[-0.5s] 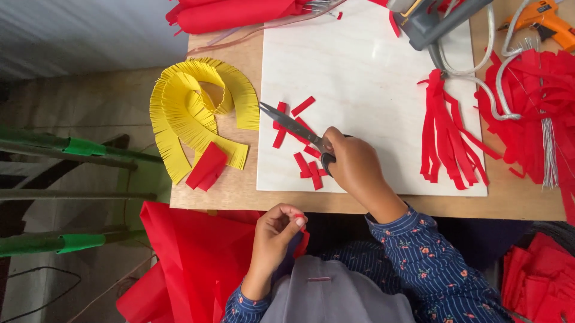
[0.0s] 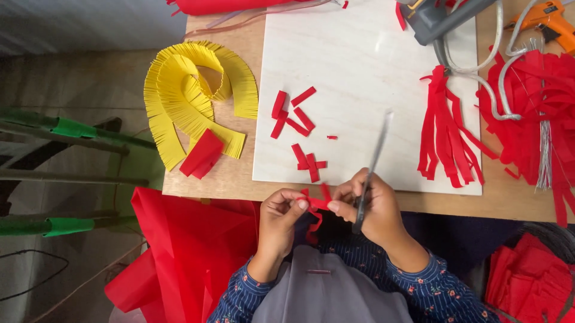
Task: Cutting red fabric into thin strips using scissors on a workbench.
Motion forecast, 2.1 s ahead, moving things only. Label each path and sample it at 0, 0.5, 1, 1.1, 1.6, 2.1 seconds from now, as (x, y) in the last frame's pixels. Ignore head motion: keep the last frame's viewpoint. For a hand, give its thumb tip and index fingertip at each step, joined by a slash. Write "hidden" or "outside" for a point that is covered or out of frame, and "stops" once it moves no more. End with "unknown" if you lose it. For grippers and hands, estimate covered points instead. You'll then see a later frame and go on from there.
black-handled scissors: (370, 178) (346, 190) (425, 192) (408, 189) (393, 180) (391, 185)
long red fabric strip: (317, 205) (326, 215) (328, 221) (340, 244) (324, 201) (322, 206)
left hand: (306, 199)/(303, 197) (318, 210)/(311, 203) (292, 196)/(290, 192) (298, 197)/(294, 193) (320, 196)/(316, 189) (325, 202)/(318, 193)
right hand: (328, 204)/(352, 197) (320, 220)/(347, 210) (359, 238)/(387, 222) (354, 246)/(382, 227) (327, 197)/(359, 199) (334, 199)/(363, 198)

